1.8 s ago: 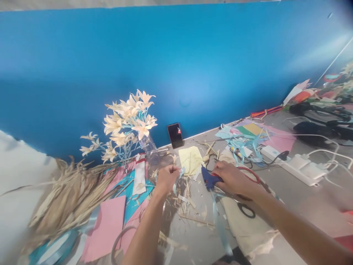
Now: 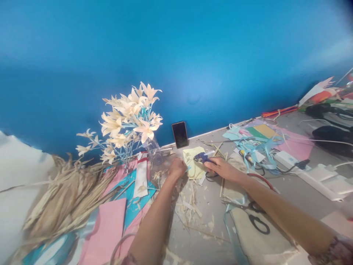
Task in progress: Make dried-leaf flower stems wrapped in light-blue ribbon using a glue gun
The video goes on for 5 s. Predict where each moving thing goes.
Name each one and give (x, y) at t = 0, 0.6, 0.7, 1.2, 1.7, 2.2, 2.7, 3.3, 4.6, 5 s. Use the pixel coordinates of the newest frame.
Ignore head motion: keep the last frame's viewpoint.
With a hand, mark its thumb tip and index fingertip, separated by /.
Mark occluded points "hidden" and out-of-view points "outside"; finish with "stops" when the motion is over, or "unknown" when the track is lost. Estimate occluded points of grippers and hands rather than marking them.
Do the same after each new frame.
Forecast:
blue glue gun: (203, 159) (224, 220) stops
small dried-leaf flower on a stem: (186, 168) (178, 155) (179, 159) (196, 180) (185, 191) (186, 193) (187, 194) (187, 192) (194, 189) (193, 189)
light-blue ribbon strip: (189, 168) (192, 170) (196, 173) (198, 185) (185, 193) (186, 194) (188, 196) (187, 194) (192, 198) (192, 198)
left hand: (189, 164)/(186, 163) (193, 166)/(190, 169) (196, 170)/(192, 173) (180, 186)/(184, 177) (187, 201)/(183, 185) (190, 203)/(186, 195) (188, 196)/(185, 195) (185, 197)/(186, 190) (190, 200)/(192, 200) (190, 198)/(192, 201)
right hand: (205, 164)/(209, 172) (206, 173)/(204, 174) (200, 174)/(200, 177) (197, 181)/(201, 185) (187, 191)/(190, 191) (188, 195)/(191, 195) (189, 192)/(192, 194) (188, 191)/(190, 194) (194, 193)/(199, 200) (193, 191)/(196, 198)

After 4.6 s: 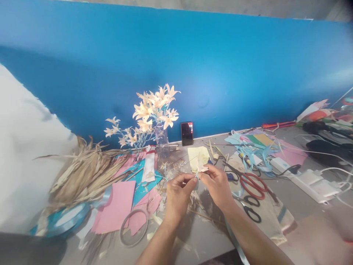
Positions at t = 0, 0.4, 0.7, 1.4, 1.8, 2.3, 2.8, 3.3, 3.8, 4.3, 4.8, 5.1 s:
blue glue gun: (228, 176) (228, 176) (228, 176) (228, 176) (213, 171) (214, 172) (219, 180) (216, 182) (217, 183) (212, 176) (215, 175) (218, 175)
small dried-leaf flower on a stem: (200, 172) (199, 171) (199, 171) (198, 172) (191, 171) (190, 169) (189, 166) (193, 166) (194, 165) (195, 165) (200, 165) (200, 166)
light-blue ribbon strip: (198, 178) (198, 178) (197, 181) (200, 187) (191, 184) (190, 184) (189, 179) (193, 182) (193, 182) (194, 183) (199, 185) (199, 189)
left hand: (196, 179)/(198, 180) (196, 177)/(197, 180) (197, 176)/(195, 181) (197, 177)/(198, 181) (194, 173)/(190, 178) (193, 171)/(189, 175) (189, 169)/(188, 173) (194, 170)/(192, 175) (195, 170)/(192, 174) (196, 170)/(192, 174) (202, 172)/(198, 177) (201, 175)/(199, 179)
right hand: (200, 174)/(204, 179) (199, 172)/(201, 179) (198, 174)/(199, 179) (197, 174)/(198, 178) (215, 176)/(212, 174) (224, 178)/(219, 171) (223, 183)/(214, 174) (219, 185)/(211, 180) (222, 185)/(211, 181) (221, 180)/(212, 172) (203, 171)/(201, 175) (203, 173)/(201, 174)

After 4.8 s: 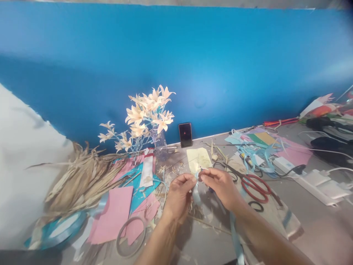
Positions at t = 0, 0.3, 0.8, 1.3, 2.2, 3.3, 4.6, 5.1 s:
small dried-leaf flower on a stem: (197, 169) (197, 171) (198, 172) (198, 173) (196, 176) (194, 175) (198, 175) (204, 184)
left hand: (199, 178)/(196, 183) (199, 181)/(196, 185) (198, 181)/(198, 186) (196, 182)/(197, 187) (194, 182)/(193, 184) (188, 186)/(191, 192) (188, 187)/(190, 190) (199, 197)/(199, 200)
right hand: (201, 176)/(199, 180) (201, 179)/(199, 180) (198, 180)/(201, 184) (199, 182)/(198, 185) (196, 181)/(199, 186) (201, 183)/(208, 194) (194, 181)/(195, 178) (204, 191)/(201, 189)

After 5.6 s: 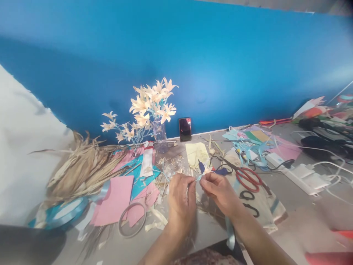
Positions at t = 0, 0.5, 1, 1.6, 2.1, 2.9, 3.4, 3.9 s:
blue glue gun: (205, 169) (205, 169) (205, 169) (205, 169) (209, 175) (239, 167) (222, 176) (223, 176)
small dried-leaf flower on a stem: (207, 170) (208, 170) (209, 172) (207, 171) (209, 171) (202, 166) (199, 169) (198, 167)
light-blue ribbon strip: (199, 183) (200, 182) (201, 183) (198, 181) (198, 181) (192, 174) stops
left hand: (192, 182)/(196, 184) (194, 181)/(198, 182) (199, 183)/(197, 186) (190, 182)/(191, 181) (188, 187)/(198, 186) (184, 178)/(192, 180) stops
right hand: (201, 180)/(201, 184) (203, 176)/(202, 178) (209, 174)/(206, 176) (206, 178)/(207, 186) (220, 172)/(220, 172) (236, 176)/(235, 179) (221, 188)/(224, 194) (225, 186)/(222, 187)

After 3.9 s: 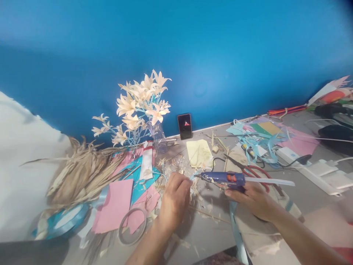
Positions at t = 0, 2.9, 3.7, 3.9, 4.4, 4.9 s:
blue glue gun: (227, 180) hidden (212, 169) stops
small dried-leaf flower on a stem: (199, 172) (200, 171) (210, 172) (211, 171) (213, 177) (214, 175)
light-blue ribbon strip: (192, 180) (189, 180) (199, 185) (199, 186) (202, 192) (203, 190)
left hand: (186, 184)/(193, 189) (180, 182)/(188, 187) (189, 190)/(198, 195) (190, 191)/(198, 196) (199, 193)/(198, 192) (196, 191)/(198, 194)

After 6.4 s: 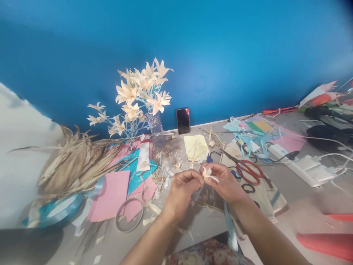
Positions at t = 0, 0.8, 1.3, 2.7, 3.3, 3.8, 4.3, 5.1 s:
small dried-leaf flower on a stem: (207, 174) (206, 172) (198, 168) (183, 164) (184, 168) (187, 169) (203, 173) (207, 170)
light-blue ribbon strip: (197, 194) (200, 191) (198, 186) (191, 194) (189, 198) (190, 188) (198, 190) (200, 188)
left hand: (205, 180)/(204, 185) (204, 182)/(204, 184) (197, 175)/(199, 181) (187, 171)/(187, 176) (188, 173)/(187, 185) (191, 179)/(191, 181) (198, 187)/(198, 191) (199, 184)/(197, 190)
right hand: (206, 178)/(206, 178) (206, 177)/(205, 176) (201, 176)/(197, 167) (190, 184)/(196, 196) (188, 186)/(195, 198) (191, 187)/(192, 192) (199, 179)/(199, 181) (203, 178)/(202, 179)

